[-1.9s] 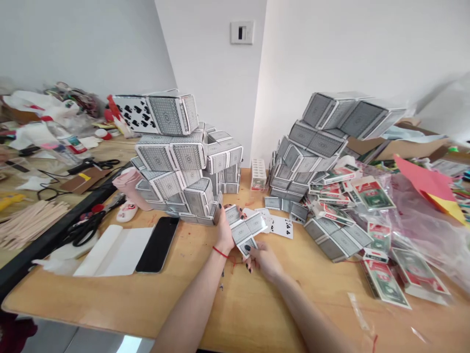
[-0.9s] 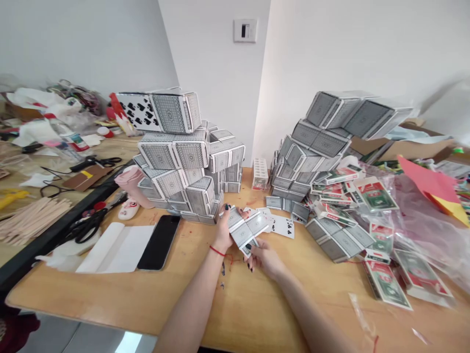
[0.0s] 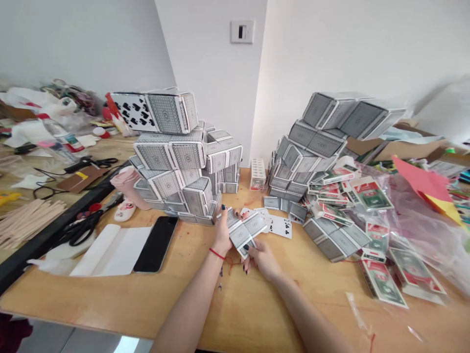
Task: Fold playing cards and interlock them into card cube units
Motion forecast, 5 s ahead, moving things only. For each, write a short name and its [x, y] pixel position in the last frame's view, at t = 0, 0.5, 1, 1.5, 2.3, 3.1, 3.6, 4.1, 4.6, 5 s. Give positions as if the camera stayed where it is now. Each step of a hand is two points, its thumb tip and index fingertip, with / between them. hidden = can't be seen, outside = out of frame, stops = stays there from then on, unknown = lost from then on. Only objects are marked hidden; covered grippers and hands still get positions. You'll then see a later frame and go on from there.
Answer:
interlocked grey-backed folded playing cards: [245, 231] [246, 231] [248, 232] [254, 221] [254, 227] [259, 230] [257, 231] [256, 229] [258, 231] [260, 233]
left hand: [227, 206]/[236, 217] [228, 209]/[236, 214] [236, 211]/[236, 214] [234, 210]/[243, 205] [249, 223]/[245, 216] [255, 229]/[252, 222] [253, 227]/[251, 223] [252, 224]/[248, 219] [256, 228]/[252, 221] [258, 230]/[255, 222]
right hand: [244, 247]/[246, 250] [245, 248]/[247, 251] [245, 248]/[247, 250] [257, 236]/[255, 232] [270, 225]/[265, 222] [266, 228]/[266, 224] [267, 226]/[264, 227] [271, 222]/[258, 224] [269, 223]/[261, 225] [272, 223]/[271, 235]

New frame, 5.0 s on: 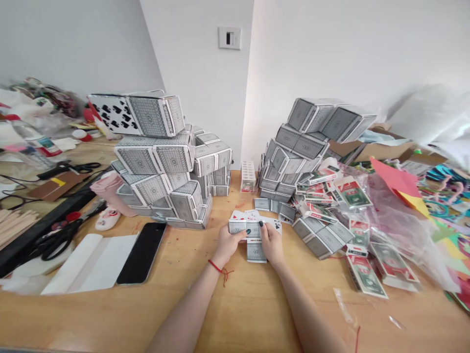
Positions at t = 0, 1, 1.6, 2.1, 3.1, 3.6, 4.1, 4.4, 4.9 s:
interlocked grey-backed folded playing cards: [250, 235] [235, 220] [230, 218] [232, 216] [233, 217] [234, 218] [239, 221] [233, 236] [234, 238]
red hearts playing card: hidden hidden [256, 225] [259, 230] [265, 245] [267, 245] [272, 227] [269, 232] [269, 225]
left hand: [249, 232]/[245, 225] [232, 220]/[225, 214] [226, 217]/[220, 211] [227, 218]/[217, 209] [228, 219]/[219, 215] [228, 219]/[219, 215] [233, 225]/[227, 210] [237, 230]/[238, 225] [237, 230]/[236, 222]
right hand: [262, 225]/[262, 237] [255, 231]/[250, 223] [254, 233]/[256, 218] unknown

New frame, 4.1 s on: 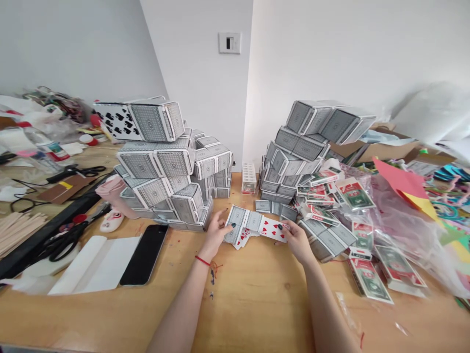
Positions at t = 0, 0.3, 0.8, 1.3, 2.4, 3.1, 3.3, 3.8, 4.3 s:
interlocked grey-backed folded playing cards: [239, 224] [234, 238] [235, 240] [233, 239] [233, 242] [230, 241] [230, 242] [233, 242] [234, 243]
red hearts playing card: [273, 229] [269, 235] [270, 227] [266, 234] stops
left hand: [234, 227]/[227, 212] [237, 232]/[238, 227] [238, 232]/[236, 224] [238, 230]/[235, 227] [241, 234]/[234, 226] [239, 233]/[233, 226] [240, 234]/[233, 226] [243, 234]/[235, 226] [242, 233]/[238, 228]
right hand: [279, 227]/[278, 225] [275, 230]/[272, 228] [277, 225]/[275, 223] [270, 231]/[264, 230] [268, 232]/[266, 232] [266, 231]/[264, 232] [266, 231]/[264, 233] stops

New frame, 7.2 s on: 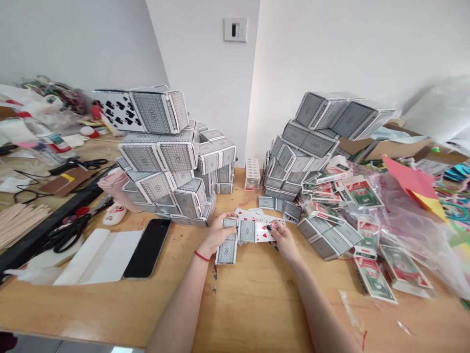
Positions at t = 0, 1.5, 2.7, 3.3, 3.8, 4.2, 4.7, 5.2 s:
interlocked grey-backed folded playing cards: [232, 238] [235, 238] [238, 240] [239, 239] [239, 240] [240, 237] [242, 240] [243, 241]
left hand: [239, 230]/[236, 218] [241, 229]/[239, 218] [246, 233]/[241, 220] [246, 232]/[241, 219] [246, 232]/[242, 220] [245, 229]/[238, 218] [248, 231]/[241, 220] [249, 233]/[244, 222]

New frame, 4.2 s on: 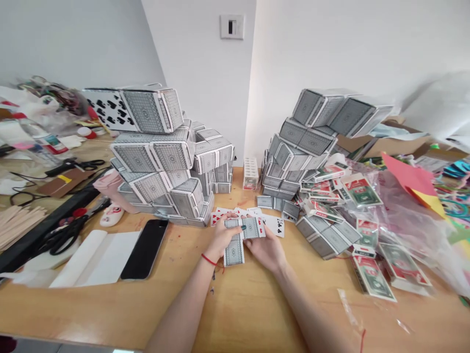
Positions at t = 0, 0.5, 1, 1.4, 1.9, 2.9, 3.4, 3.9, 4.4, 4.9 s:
interlocked grey-backed folded playing cards: [238, 237] [240, 240] [241, 241] [242, 241] [239, 241] [255, 212] [258, 212] [248, 218] [235, 210] [235, 210]
left hand: [244, 229]/[236, 218] [247, 231]/[240, 220] [247, 233]/[242, 221] [249, 233]/[243, 222] [244, 228]/[242, 220] [228, 218]/[232, 210] [229, 223]/[233, 214] [247, 239]/[255, 229] [234, 217]/[231, 214] [233, 216]/[229, 214]
right hand: [261, 223]/[248, 220] [261, 226]/[250, 220] [262, 224]/[252, 226] [261, 226]/[261, 241] [258, 228]/[266, 244] [262, 222]/[261, 226] [266, 221]/[263, 221] [261, 224]/[255, 224] [259, 226]/[258, 216] [262, 228]/[263, 220]

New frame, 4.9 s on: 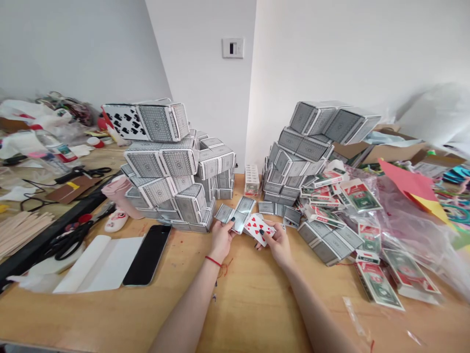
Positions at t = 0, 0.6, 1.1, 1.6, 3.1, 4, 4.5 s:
interlocked grey-backed folded playing cards: [236, 215] [241, 215] [243, 221] [248, 223] [239, 232] [241, 233] [237, 231]
second red hearts playing card: [258, 229] [257, 232] [261, 233] [264, 235] [248, 249] [248, 251] [245, 246]
left hand: [235, 221]/[231, 219] [239, 223]/[236, 219] [235, 223]/[233, 220] [241, 228]/[238, 222] [224, 215]/[226, 220] [224, 215]/[229, 220] [218, 215]/[224, 219]
right hand: [263, 232]/[264, 225] [261, 233]/[260, 228] [263, 231]/[262, 227] [262, 231]/[262, 228] [247, 245]/[247, 251] [244, 255]/[244, 253] [244, 249]/[244, 249]

